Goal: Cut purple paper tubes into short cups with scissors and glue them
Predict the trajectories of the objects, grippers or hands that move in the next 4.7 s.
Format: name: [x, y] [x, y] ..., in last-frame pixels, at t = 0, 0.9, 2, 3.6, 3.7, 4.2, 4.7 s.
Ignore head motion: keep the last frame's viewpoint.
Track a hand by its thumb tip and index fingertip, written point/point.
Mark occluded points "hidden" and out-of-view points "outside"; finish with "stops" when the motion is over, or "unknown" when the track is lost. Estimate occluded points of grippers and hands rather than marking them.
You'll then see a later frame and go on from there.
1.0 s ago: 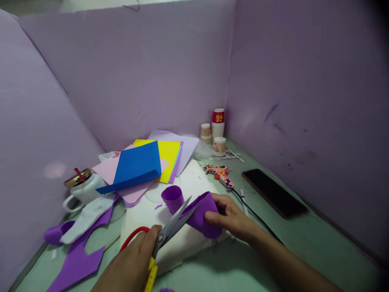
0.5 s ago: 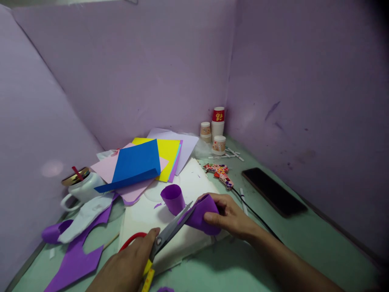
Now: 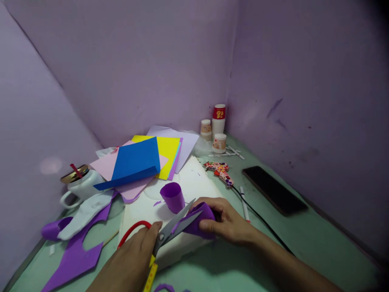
scissors with red and yellow handles: [160, 238] [164, 237] [166, 238] [130, 212] stops
shorter purple paper tube: [199, 221] [197, 224] [198, 225] [203, 188] [203, 188] [203, 185] [200, 181]
left hand: [147, 261]/[161, 227] [145, 261]/[162, 223] [142, 261]/[162, 226] [130, 216]/[127, 208] [129, 216]/[127, 209] unknown
right hand: [197, 226]/[194, 220] [196, 231]/[187, 223] [192, 232]/[191, 228] [199, 197]/[197, 180] [198, 197]/[197, 180] [201, 204]/[200, 175] [203, 195]/[208, 169]

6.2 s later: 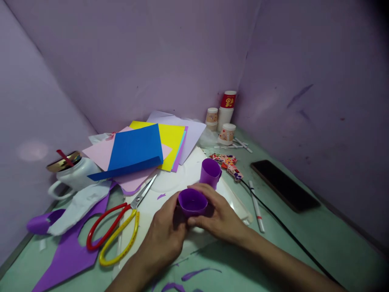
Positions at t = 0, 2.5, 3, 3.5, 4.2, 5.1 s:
scissors with red and yellow handles: [133, 206] [152, 229] [157, 228] [158, 230] hidden [168, 229]
longer purple paper tube: [193, 204] [203, 211] [205, 211] [206, 211] [204, 214] [203, 217]
left hand: [190, 217]/[190, 196] [134, 235]/[150, 212] [139, 234]/[153, 213] [137, 252]/[156, 218] unknown
right hand: [185, 222]/[186, 195] [202, 222]/[193, 205] [200, 216]/[196, 207] [200, 215]/[196, 206] [196, 224]/[192, 216] [195, 227]/[192, 220]

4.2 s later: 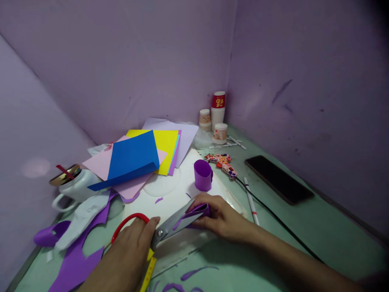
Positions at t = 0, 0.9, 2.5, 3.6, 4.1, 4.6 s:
scissors with red and yellow handles: hidden [164, 232] [127, 207] stops
longer purple paper tube: [197, 214] [196, 217] [187, 207] [188, 205] [186, 204] [170, 188]
right hand: [189, 224]/[187, 217] [189, 227]/[186, 221] [192, 222]/[189, 189] [186, 219]/[182, 195] [183, 226]/[183, 192] [212, 180]/[212, 158]

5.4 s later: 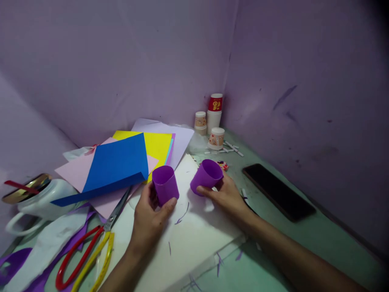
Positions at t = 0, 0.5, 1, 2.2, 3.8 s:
shorter purple paper tube: [206, 177] [212, 177] [196, 187] stops
longer purple paper tube: [165, 186] [151, 189] [168, 194] [172, 222] [166, 221]
left hand: [177, 197]/[163, 181] [163, 195]/[151, 182] [180, 203]/[166, 186] [172, 241]/[173, 216] outside
right hand: [195, 188]/[201, 170] [198, 186]/[205, 167] [189, 208]/[191, 174] [172, 243]/[172, 207] outside

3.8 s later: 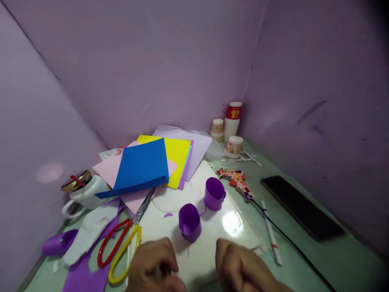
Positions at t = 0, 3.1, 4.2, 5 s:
scissors with red and yellow handles: [135, 221] [113, 220] [144, 232] [144, 237]
longer purple paper tube: [190, 222] [217, 206] [184, 228] [188, 239]
left hand: [178, 281]/[171, 281] [130, 239]/[123, 221] [158, 227]/[158, 232] [170, 242]/[153, 230]
right hand: [235, 288]/outside [223, 206]/[213, 189] [201, 236]/[202, 216] [190, 248]/[196, 251]

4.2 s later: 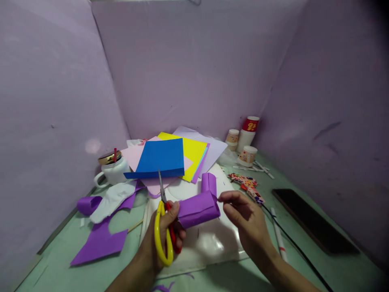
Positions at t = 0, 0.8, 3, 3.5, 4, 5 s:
longer purple paper tube: [198, 209] [204, 214] [219, 200] [218, 200] [208, 218] [206, 229]
left hand: [179, 200]/[175, 209] [191, 210]/[173, 204] [184, 204]/[177, 199] [187, 207]/[176, 199] [186, 209]/[176, 202] [183, 205]/[180, 209]
right hand: [221, 206]/[219, 197] [210, 214]/[211, 224] [220, 201]/[225, 193] [224, 196]/[219, 181] [210, 229]/[212, 203] [205, 239]/[213, 218]

